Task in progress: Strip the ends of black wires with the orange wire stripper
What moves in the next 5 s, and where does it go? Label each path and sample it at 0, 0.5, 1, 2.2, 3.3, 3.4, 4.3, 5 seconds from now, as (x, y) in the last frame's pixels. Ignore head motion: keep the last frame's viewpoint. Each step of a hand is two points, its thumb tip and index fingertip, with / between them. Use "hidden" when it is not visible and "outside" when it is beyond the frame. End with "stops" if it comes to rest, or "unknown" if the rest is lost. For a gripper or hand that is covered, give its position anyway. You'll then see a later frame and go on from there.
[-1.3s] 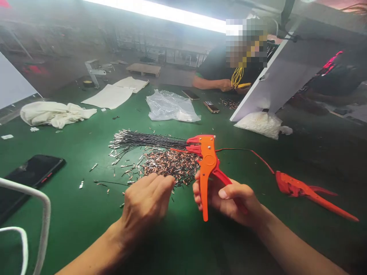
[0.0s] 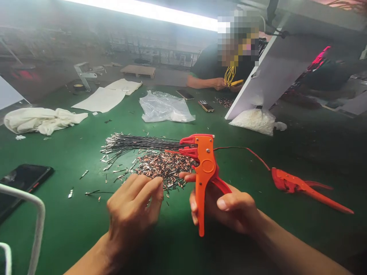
orange wire stripper: (208, 167) (199, 186) (198, 194) (205, 169) (203, 170) (203, 170) (209, 181) (192, 179)
thin black wire: (115, 192) (119, 193) (123, 199) hidden (170, 186) (168, 187) (178, 197) (165, 186)
left hand: (158, 184)/(162, 185) (160, 192)/(169, 192) (170, 202)/(176, 203) (168, 195)/(176, 195) (148, 197)/(147, 154) (142, 201)/(147, 155) (184, 200)/(188, 199) (176, 186)/(169, 199)
right hand: (221, 206)/(186, 177) (216, 215)/(184, 215) (218, 223)/(192, 230) (201, 194)/(191, 183) (196, 199)/(193, 188) (195, 199)/(192, 188) (200, 214)/(192, 207) (189, 214)/(184, 206)

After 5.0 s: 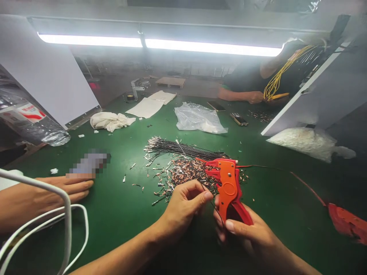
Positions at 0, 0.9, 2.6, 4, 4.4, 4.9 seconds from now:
orange wire stripper: (228, 189) (226, 190) (218, 187) stops
thin black wire: (204, 189) (203, 186) (184, 143) hidden hidden hidden
left hand: (216, 192)/(206, 202) (219, 194)/(208, 206) (195, 178)/(191, 168) (203, 181)/(203, 180) (201, 181)/(201, 185) (205, 180)/(203, 177)
right hand: (226, 221)/(219, 213) (227, 221)/(219, 216) (139, 209)/(121, 194) (105, 185)/(86, 180) stops

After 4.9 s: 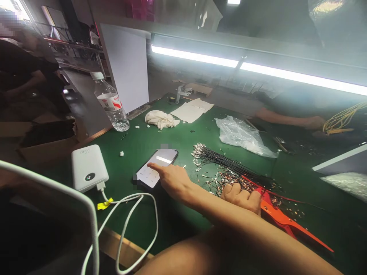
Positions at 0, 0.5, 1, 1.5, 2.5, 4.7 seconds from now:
orange wire stripper: (274, 212) (274, 212) (274, 212) (274, 212) (274, 212) outside
left hand: (257, 200)/(254, 196) (255, 198)/(253, 202) (256, 198)/(254, 204) (257, 199)/(255, 205) (257, 195)/(257, 203) outside
right hand: (166, 176)/(149, 165) (167, 178)/(152, 163) (166, 178)/(153, 170) (167, 179)/(154, 171) unknown

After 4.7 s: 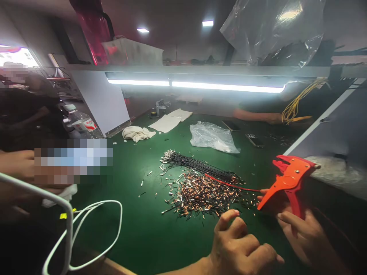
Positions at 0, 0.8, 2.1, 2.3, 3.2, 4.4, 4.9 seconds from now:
orange wire stripper: (290, 181) (281, 204) (282, 201) (276, 210) (263, 222) (257, 218) (255, 209)
thin black wire: hidden (243, 193) (199, 170) (190, 175) (191, 176) (184, 178) (179, 198)
left hand: (278, 251)/(270, 255) (246, 201)/(250, 208) (226, 175)/(220, 174) (220, 177)/(216, 174) (217, 180)/(213, 183) (216, 180)/(214, 202) (214, 191)/(217, 192)
right hand: (275, 217)/(279, 222) (280, 225)/(256, 203) (278, 233)/(259, 209) (274, 244)/(252, 219) (263, 261)/(238, 234) (252, 239)/(247, 247) (251, 226)/(253, 241)

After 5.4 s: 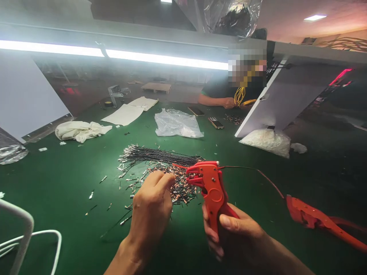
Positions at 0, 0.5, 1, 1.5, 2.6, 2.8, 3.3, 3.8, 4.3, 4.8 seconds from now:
orange wire stripper: (215, 196) (227, 180) (215, 186) (212, 176) (224, 176) (222, 179) (225, 179) (221, 195) (219, 190) (219, 190)
thin black wire: (127, 214) (205, 202) (208, 207) (148, 220) hidden hidden hidden hidden hidden hidden
left hand: (168, 181)/(177, 184) (195, 200)/(201, 203) (200, 206)/(204, 215) (191, 205)/(194, 216) (193, 199)/(198, 204) (194, 199)/(198, 206) (189, 195)/(194, 199) (188, 194)/(194, 196) (190, 194)/(196, 198) (186, 194)/(191, 195)
right hand: (223, 219)/(208, 219) (216, 200)/(217, 191) (213, 208)/(211, 203) (216, 197)/(213, 186) (219, 201)/(213, 188) (216, 202)/(210, 190) (221, 203)/(212, 191) (229, 231)/(210, 219) (228, 227)/(211, 215) (227, 226)/(209, 215)

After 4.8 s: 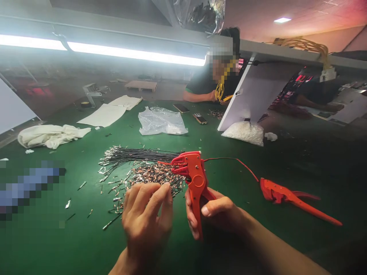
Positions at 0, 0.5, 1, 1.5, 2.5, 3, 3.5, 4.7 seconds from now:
orange wire stripper: (198, 182) (201, 183) (200, 179) (202, 176) (198, 178) (205, 181) (199, 189) (191, 194)
thin black wire: hidden hidden hidden (119, 221) (143, 228) (127, 225) (115, 222) (121, 224)
left hand: (166, 189)/(170, 190) (165, 179)/(169, 176) (164, 179)/(169, 179) (172, 193)/(174, 190) (182, 207)/(188, 198) (167, 192)/(173, 186) (168, 192)/(171, 186) (176, 198)/(178, 212)
right hand: (204, 213)/(189, 206) (211, 216)/(193, 206) (208, 211)/(192, 203) (204, 212)/(189, 190) (202, 223)/(183, 188) (202, 218)/(189, 191) (197, 224)/(183, 199) (186, 210)/(189, 224)

